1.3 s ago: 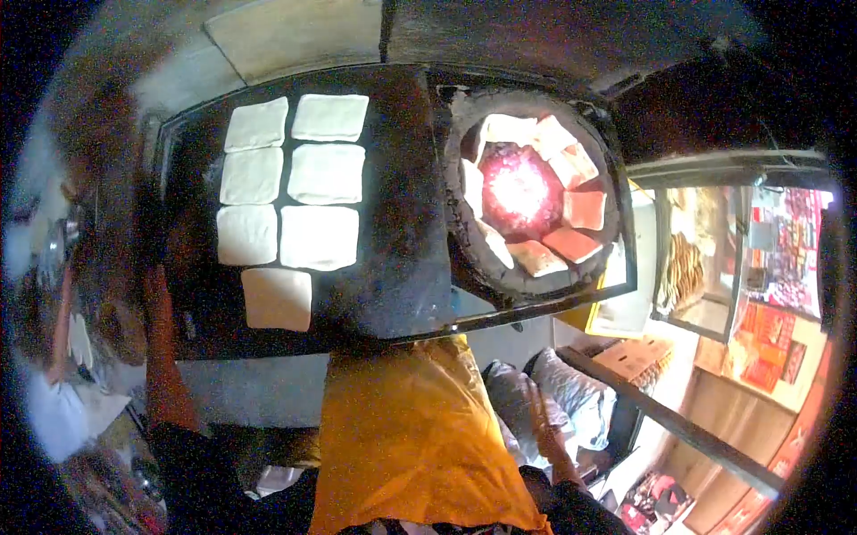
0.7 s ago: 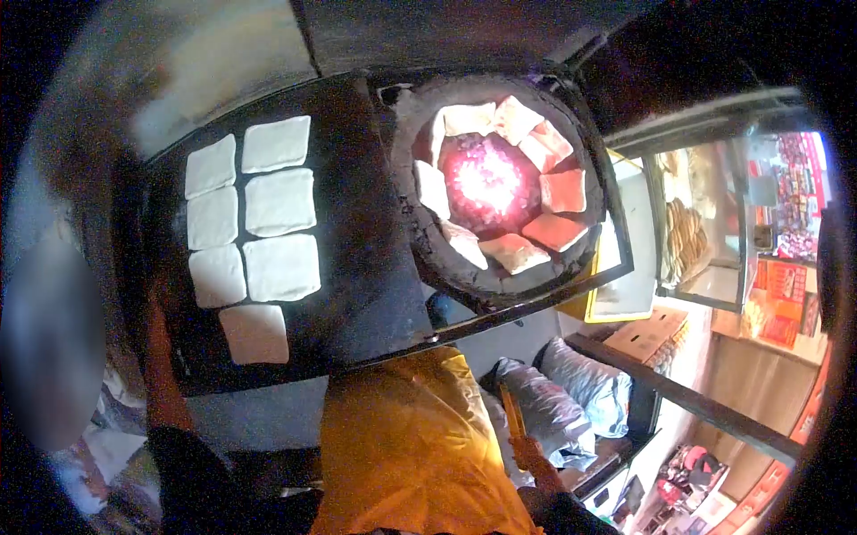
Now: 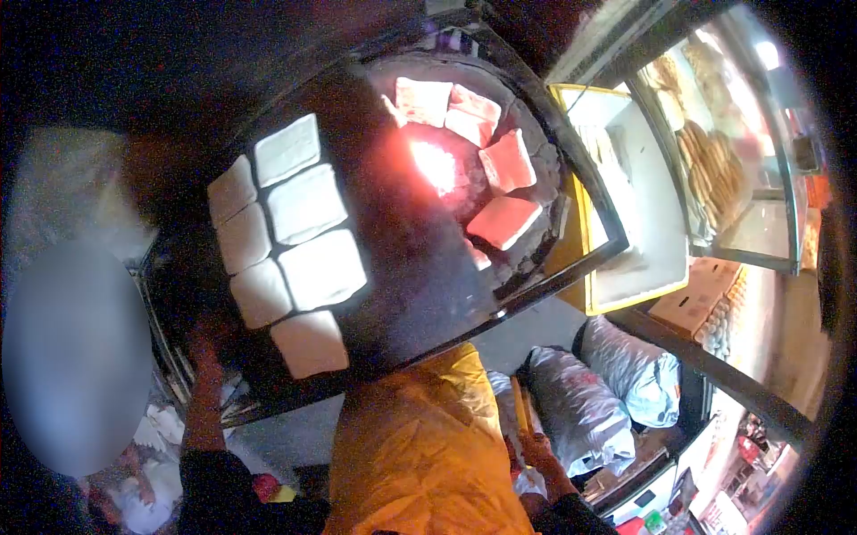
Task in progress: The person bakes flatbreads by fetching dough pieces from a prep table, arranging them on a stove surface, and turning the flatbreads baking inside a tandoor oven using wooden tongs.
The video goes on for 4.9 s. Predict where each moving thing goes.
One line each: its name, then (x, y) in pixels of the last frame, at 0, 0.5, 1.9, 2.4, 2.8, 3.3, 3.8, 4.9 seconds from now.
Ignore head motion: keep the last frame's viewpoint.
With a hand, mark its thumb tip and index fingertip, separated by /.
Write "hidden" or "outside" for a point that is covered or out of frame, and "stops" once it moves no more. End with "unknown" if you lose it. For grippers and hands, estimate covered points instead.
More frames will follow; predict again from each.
black griddle plate with dough squares: (321, 241) (421, 206) (406, 183) stops
wooden tongs: (521, 409) (521, 402) (239, 457) (143, 428) (146, 419) (146, 419) (146, 419) hidden
white cloth: hidden hidden (167, 427) (167, 427) (167, 421) (151, 416) (160, 409) (156, 412)
left hand: (194, 323)/(205, 310) (273, 265)/(279, 268) (269, 467)/(252, 454) (163, 435)/(151, 431) (181, 431)/(162, 421) (147, 422)/(136, 417) (180, 419)/(159, 409) (162, 419)/(154, 410)
right hand: (520, 434)/(521, 441) (517, 431)/(517, 428) (403, 457)/(398, 447) (415, 457)/(420, 453) (395, 482)/(400, 479) (395, 484)/(393, 486) (367, 495)/(377, 496) (368, 510)/(380, 504)

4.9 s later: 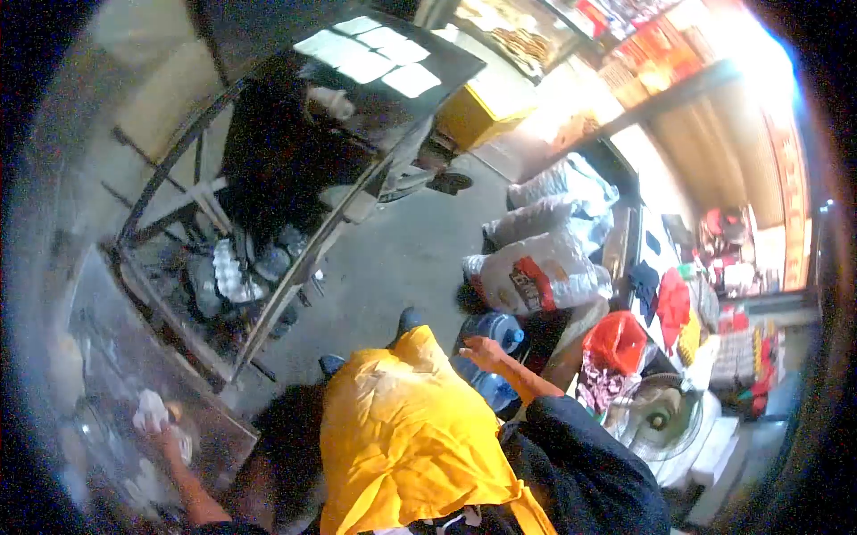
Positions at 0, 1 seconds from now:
left hand: (161, 422)/(148, 412) (407, 137)/(400, 128)
right hand: (466, 348)/(470, 342) (512, 251)/(514, 255)

